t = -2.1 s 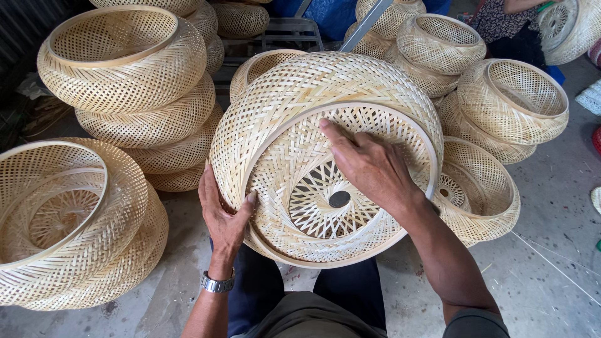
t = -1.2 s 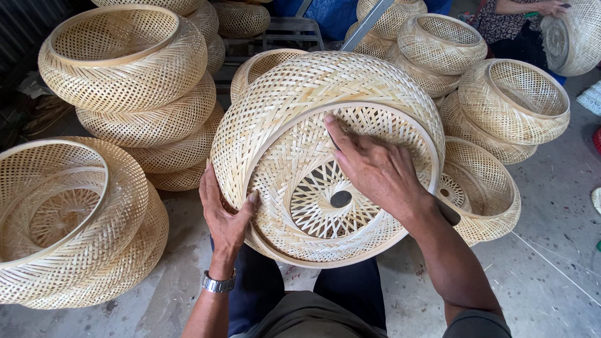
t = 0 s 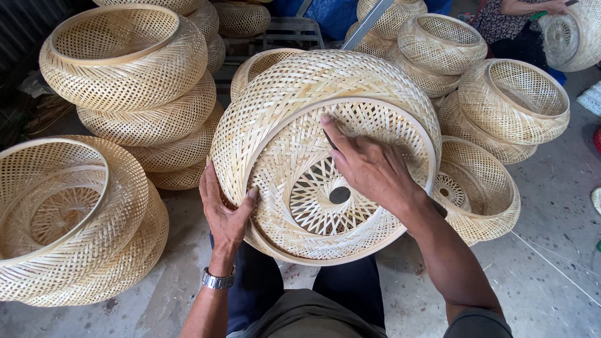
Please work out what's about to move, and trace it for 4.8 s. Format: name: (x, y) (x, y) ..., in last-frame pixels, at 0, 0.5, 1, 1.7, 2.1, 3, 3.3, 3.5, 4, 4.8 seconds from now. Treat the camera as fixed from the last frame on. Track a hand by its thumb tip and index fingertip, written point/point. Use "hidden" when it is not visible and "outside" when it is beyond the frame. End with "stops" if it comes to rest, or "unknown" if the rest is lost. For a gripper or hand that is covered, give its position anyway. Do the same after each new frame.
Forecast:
knife with wooden handle: (385, 175) (367, 200) (350, 223) (344, 210) (343, 204) (340, 215) (342, 213) (347, 196) (352, 188) (452, 242)
left hand: (255, 194)/(207, 161) (246, 195)/(204, 166) (257, 190)/(210, 160) (263, 193)/(212, 159) (264, 195)/(215, 160) (265, 193)/(213, 161) (263, 194)/(212, 161) (263, 194)/(212, 162) (265, 193)/(213, 161) (235, 199)/(198, 182)
right hand: (337, 157)/(330, 115) (322, 228)/(306, 200) (325, 204)/(325, 165) (311, 182)/(321, 138) (311, 179)/(316, 140) (307, 201)/(296, 175) (305, 197)/(300, 165) (312, 180)/(318, 137) (312, 171)/(307, 135) (440, 206)/(458, 190)

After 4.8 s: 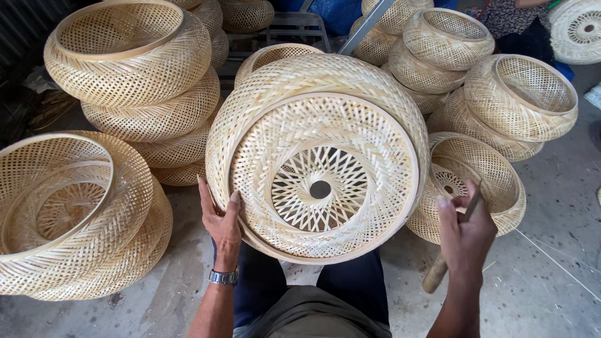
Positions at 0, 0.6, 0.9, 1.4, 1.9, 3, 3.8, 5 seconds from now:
round woven bamboo lampshade: (317, 158) (335, 148) (337, 149) (328, 154) (324, 161) (313, 162) (311, 165) (328, 141)
knife with wooden handle: (454, 238) (451, 209) (453, 201) (444, 197) (414, 196) (341, 172) (340, 172) (465, 206)
left hand: (237, 195)/(200, 178) (260, 215)/(223, 197) (249, 195)/(209, 164) (269, 145)/(237, 82) (263, 160)/(224, 111) (259, 169)/(217, 121) (258, 170)/(215, 122) (234, 183)/(188, 146)
right hand: (442, 202)/(460, 186) (430, 177)/(456, 150) (432, 169)/(457, 143) (419, 167)/(449, 136) (379, 163)/(382, 143) (304, 159)/(308, 151) (297, 158)/(295, 141) (436, 181)/(456, 137)

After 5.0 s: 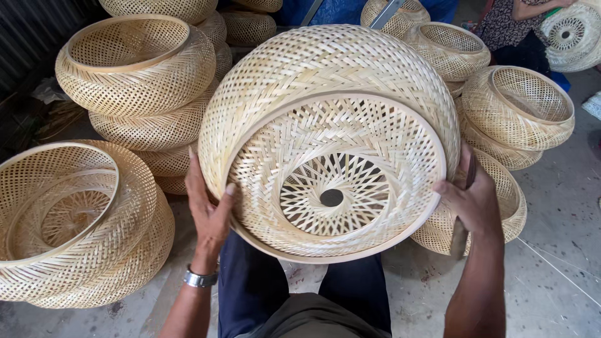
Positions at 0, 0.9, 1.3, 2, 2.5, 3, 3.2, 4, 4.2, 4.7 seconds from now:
round woven bamboo lampshade: (329, 146) (324, 165) (321, 161) (316, 164) stops
knife with wooden handle: (465, 208) (454, 177) (406, 213) (319, 222) (322, 219) (337, 209) (354, 183) (347, 168) (347, 170) (371, 211)
left hand: (237, 189)/(192, 152) (270, 169)/(238, 95) (260, 160)/(228, 101) (251, 151)/(226, 105) (252, 154)/(227, 105) (258, 163)/(227, 106) (260, 166)/(227, 106) (259, 166)/(228, 106) (258, 167)/(227, 106) (258, 171)/(224, 107)
right hand: (436, 184)/(454, 140) (409, 164)/(431, 120) (387, 183)/(379, 159) (289, 207)/(284, 161) (293, 206)/(284, 162) (298, 207)/(281, 175) (309, 178)/(278, 162) (313, 188)/(273, 166) (302, 183)/(273, 167) (328, 213)/(321, 170)

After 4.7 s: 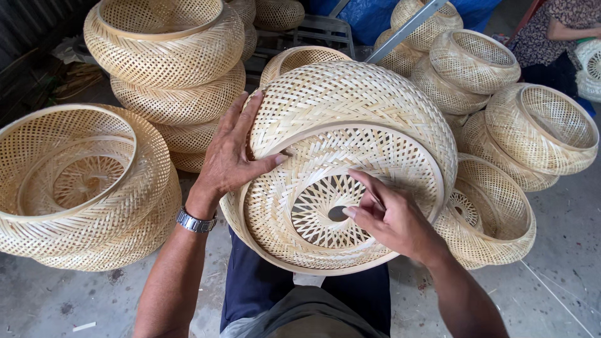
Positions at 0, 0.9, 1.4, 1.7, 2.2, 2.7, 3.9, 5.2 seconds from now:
knife with wooden handle: (393, 221) (348, 220) (345, 219) (358, 219) (412, 188) (417, 174) (416, 170) (359, 219)
right hand: (348, 216)/(346, 172) (320, 207)/(315, 155) (319, 206)/(313, 154) (336, 192)/(323, 158) (356, 176)/(364, 130) (361, 157)/(331, 135) (357, 157)/(333, 132) (335, 181)/(336, 140)

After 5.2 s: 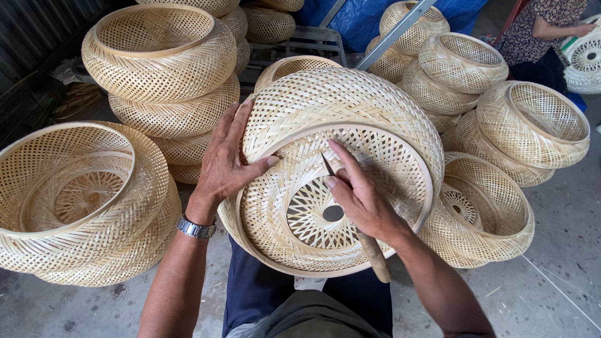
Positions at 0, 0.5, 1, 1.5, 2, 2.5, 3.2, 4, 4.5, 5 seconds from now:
knife with wooden handle: (355, 218) (339, 210) (351, 214) (409, 179) (405, 174) (401, 177) (368, 243) (414, 257) (440, 229) (356, 239)
left hand: (276, 165)/(247, 104) (276, 165)/(246, 104) (276, 166)/(246, 105) (276, 165)/(247, 105) (276, 167)/(247, 106) (275, 166)/(246, 105) (272, 165)/(243, 104) (247, 165)/(212, 109) (254, 193)/(211, 153) (251, 209)/(204, 173)
right hand: (330, 181)/(329, 143) (315, 171)/(325, 132) (328, 173)/(335, 138) (362, 165)/(334, 138) (355, 161)/(319, 139) (352, 161)/(317, 140) (315, 246)/(292, 240) (429, 206)/(412, 225) (455, 177)/(436, 193) (334, 223)/(323, 184)

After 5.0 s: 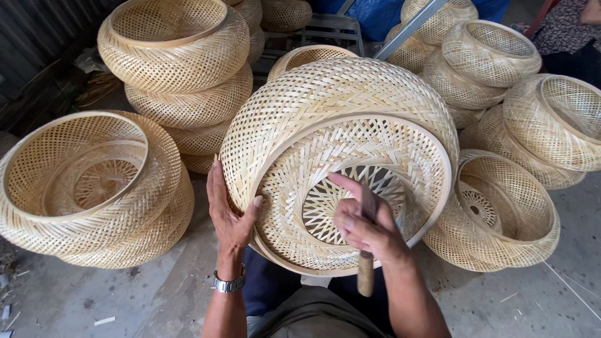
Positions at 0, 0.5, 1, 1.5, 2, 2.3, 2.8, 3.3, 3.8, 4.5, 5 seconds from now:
round woven bamboo lampshade: (338, 166) (334, 166) (331, 166) (329, 166) (319, 158) (314, 149) (307, 144) (303, 141) (302, 139) (304, 142) (311, 147)
knife with wooden handle: (366, 235) (330, 225) (343, 240) (363, 276) (439, 278) (435, 256) (418, 232) (407, 211) (408, 205) (359, 269) (358, 280)
right hand: (344, 217)/(334, 177) (302, 209)/(300, 160) (321, 216)/(306, 183) (358, 235)/(337, 221) (446, 244)/(431, 225) (434, 220)/(438, 204) (413, 195)/(418, 176) (406, 173)/(408, 159) (407, 170)/(406, 157) (339, 244)/(330, 225) (336, 256)/(325, 230)

